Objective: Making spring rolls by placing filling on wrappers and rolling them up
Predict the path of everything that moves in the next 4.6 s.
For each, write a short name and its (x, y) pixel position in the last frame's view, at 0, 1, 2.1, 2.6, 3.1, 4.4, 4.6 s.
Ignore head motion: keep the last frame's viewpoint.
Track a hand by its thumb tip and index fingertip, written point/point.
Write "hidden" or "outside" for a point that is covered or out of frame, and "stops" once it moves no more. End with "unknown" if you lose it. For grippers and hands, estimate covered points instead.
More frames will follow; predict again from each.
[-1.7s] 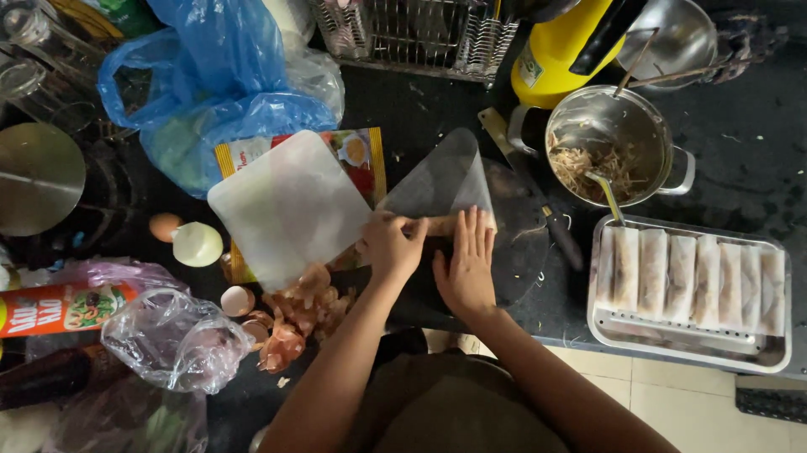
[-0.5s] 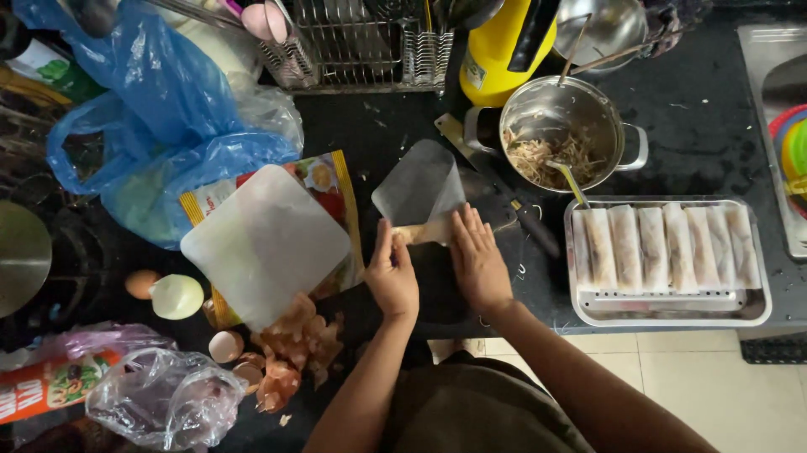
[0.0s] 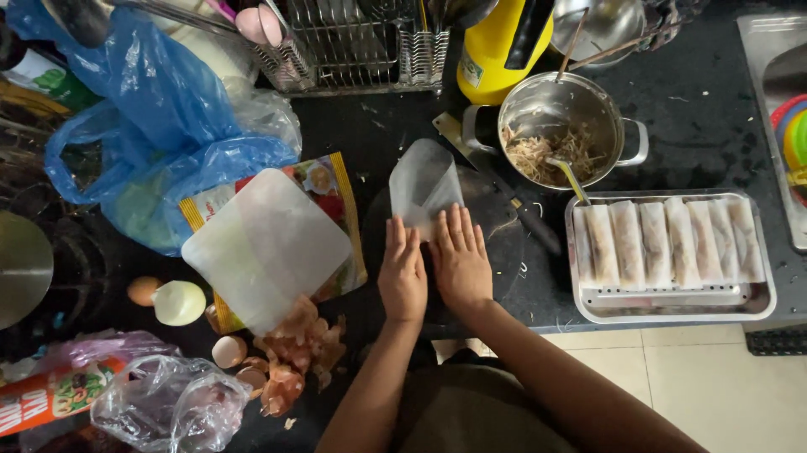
rice paper spring roll: (426, 211) (426, 207) (428, 207) (437, 216) (439, 211) (434, 196) (436, 190)
left hand: (416, 243)/(419, 224) (414, 255)/(427, 231) (420, 241)/(434, 227) (427, 238)/(439, 216) (424, 229)/(425, 219) (408, 203)/(411, 188) (420, 208)/(416, 190)
right hand: (430, 245)/(441, 213) (434, 264)/(440, 216) (456, 243)/(459, 227) (463, 237)/(467, 230) (456, 219)/(467, 209) (463, 196)/(466, 191) (460, 208)/(465, 194)

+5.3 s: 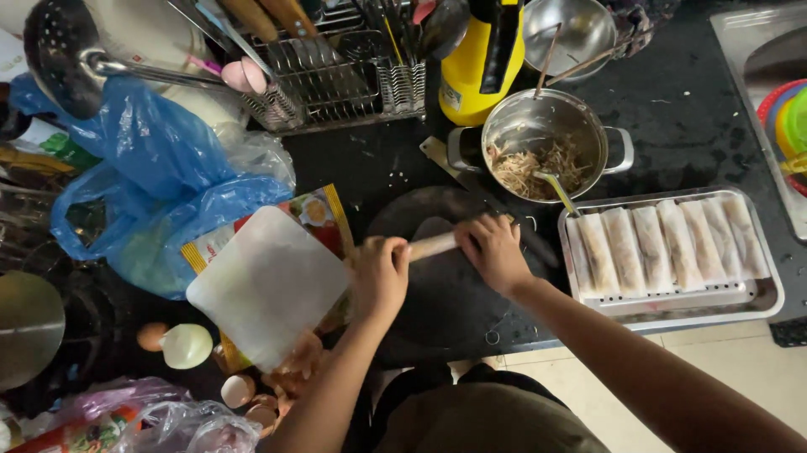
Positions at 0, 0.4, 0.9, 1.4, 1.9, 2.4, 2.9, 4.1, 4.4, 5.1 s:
rice paper spring roll: (432, 245) (452, 230) (506, 268) (641, 279) (727, 244) hidden hidden hidden hidden hidden
rice paper spring roll wrapper: (269, 287) (269, 287) (269, 287) (269, 287) (269, 287) (269, 287) (272, 288) (425, 244) (430, 242) (435, 255)
metal spoon: (559, 190) (559, 190) (559, 190) (559, 190) (559, 190) (559, 190) (559, 190) (589, 171) (568, 167) (562, 142)
left hand: (410, 250)/(401, 244) (434, 247)/(437, 237) (516, 271)/(503, 252) (589, 284)/(584, 284) (467, 282)/(458, 271) (327, 307)/(313, 289) (329, 311)/(329, 304) (462, 305)/(430, 254) (461, 308)/(433, 255) (446, 338)/(435, 274)
right hand: (458, 242)/(468, 241) (473, 218)/(478, 212) (513, 258)/(503, 264) (658, 278)/(634, 284) (715, 237)/(721, 236) (707, 232)/(707, 232) (661, 228)/(657, 215) (603, 131)/(607, 135) (587, 145)/(590, 152) (586, 125)/(583, 127)

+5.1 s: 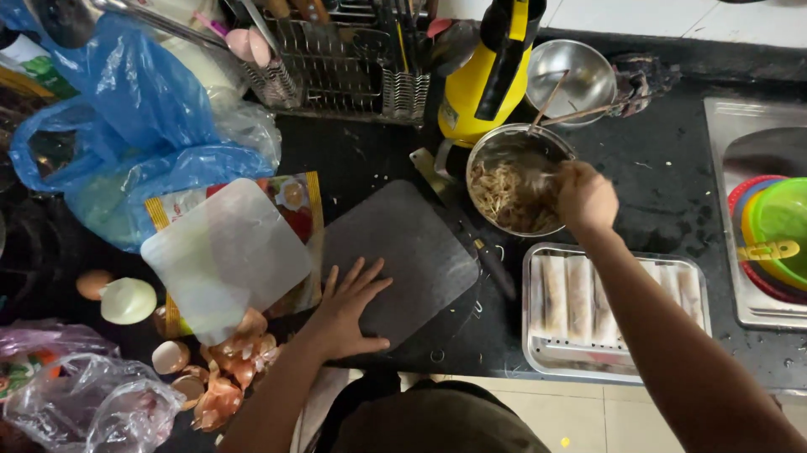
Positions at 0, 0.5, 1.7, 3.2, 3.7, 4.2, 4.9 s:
metal spoon: (545, 181) (525, 190) (515, 220) (517, 182) (539, 201) (464, 270) (532, 216)
portion of shredded filling: hidden hidden (467, 212) (413, 286) stops
left hand: (389, 345)/(393, 280) (389, 347)/(394, 281) (419, 334)/(365, 261) (423, 309)/(394, 265) (414, 315)/(394, 259) (422, 317)/(400, 264) (409, 319)/(390, 268)
right hand: (569, 169)/(566, 171) (537, 181)/(537, 185) (543, 228)/(519, 218) (532, 177)/(530, 176) (568, 207)/(557, 205) (490, 301)/(474, 288) (527, 255)/(520, 233)

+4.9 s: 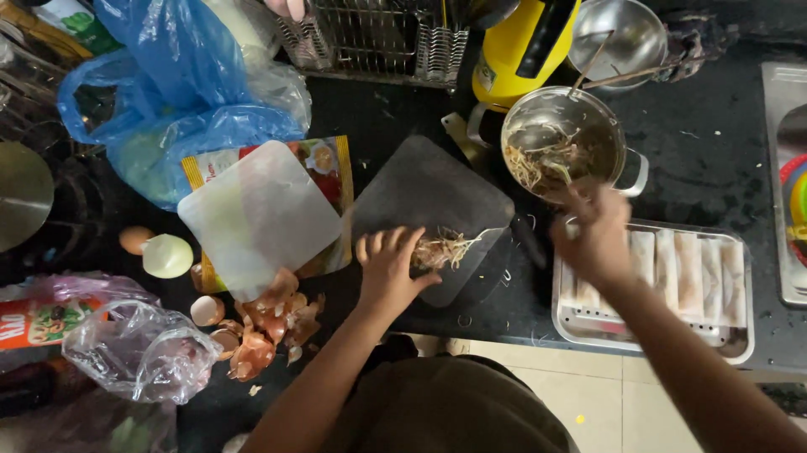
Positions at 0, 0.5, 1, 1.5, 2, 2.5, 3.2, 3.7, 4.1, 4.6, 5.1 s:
portion of shredded filling: (440, 249) (448, 247) (431, 249) (430, 250) (426, 249) (432, 242) (440, 239) (424, 237) hidden hidden hidden
left hand: (437, 283)/(420, 231) (457, 266)/(452, 237) (422, 273)/(406, 227) (426, 272)/(419, 233) (423, 270)/(417, 234) (417, 264)/(411, 224) (422, 255)/(410, 237) (408, 227)/(404, 209) (424, 236)/(423, 216) (425, 254)/(420, 229) (422, 245)/(412, 222)
right hand: (564, 219)/(558, 196) (505, 249)/(513, 240) (507, 244)/(510, 234) (443, 235)/(441, 230) (429, 260)/(438, 237) (435, 263)/(442, 223) (436, 299)/(441, 293) (434, 219)/(444, 219) (433, 199)/(439, 201) (435, 251)/(436, 230) (433, 240)/(439, 227)

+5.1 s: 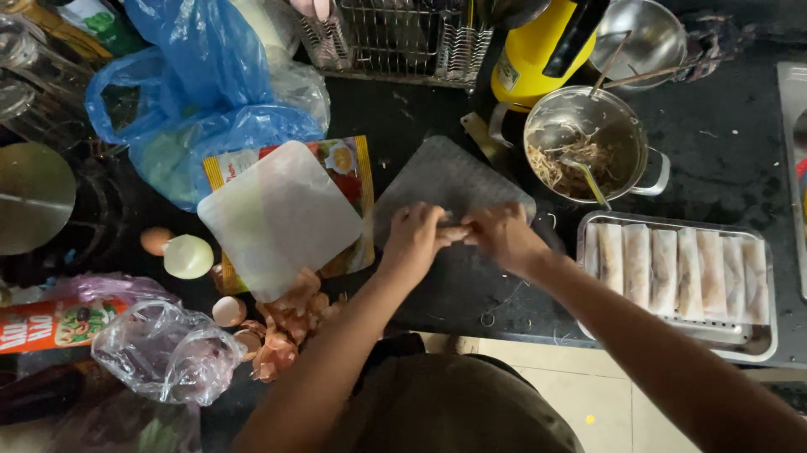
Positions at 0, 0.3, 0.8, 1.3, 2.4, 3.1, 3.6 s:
rice paper spring roll wrapper: (451, 214) (451, 201) (454, 193) (452, 198) (439, 206) (451, 201) (455, 198)
left hand: (448, 243)/(439, 221) (432, 203)/(434, 197) (485, 239)/(496, 197) (484, 261)/(499, 218) (398, 239)/(387, 228) (422, 221)/(408, 203) (443, 240)/(446, 216)
right hand: (460, 238)/(466, 226) (470, 209)/(479, 196) (516, 212)/(509, 228) (513, 223)/(514, 225) (449, 260)/(450, 211) (427, 255)/(419, 215) (466, 262)/(462, 219)

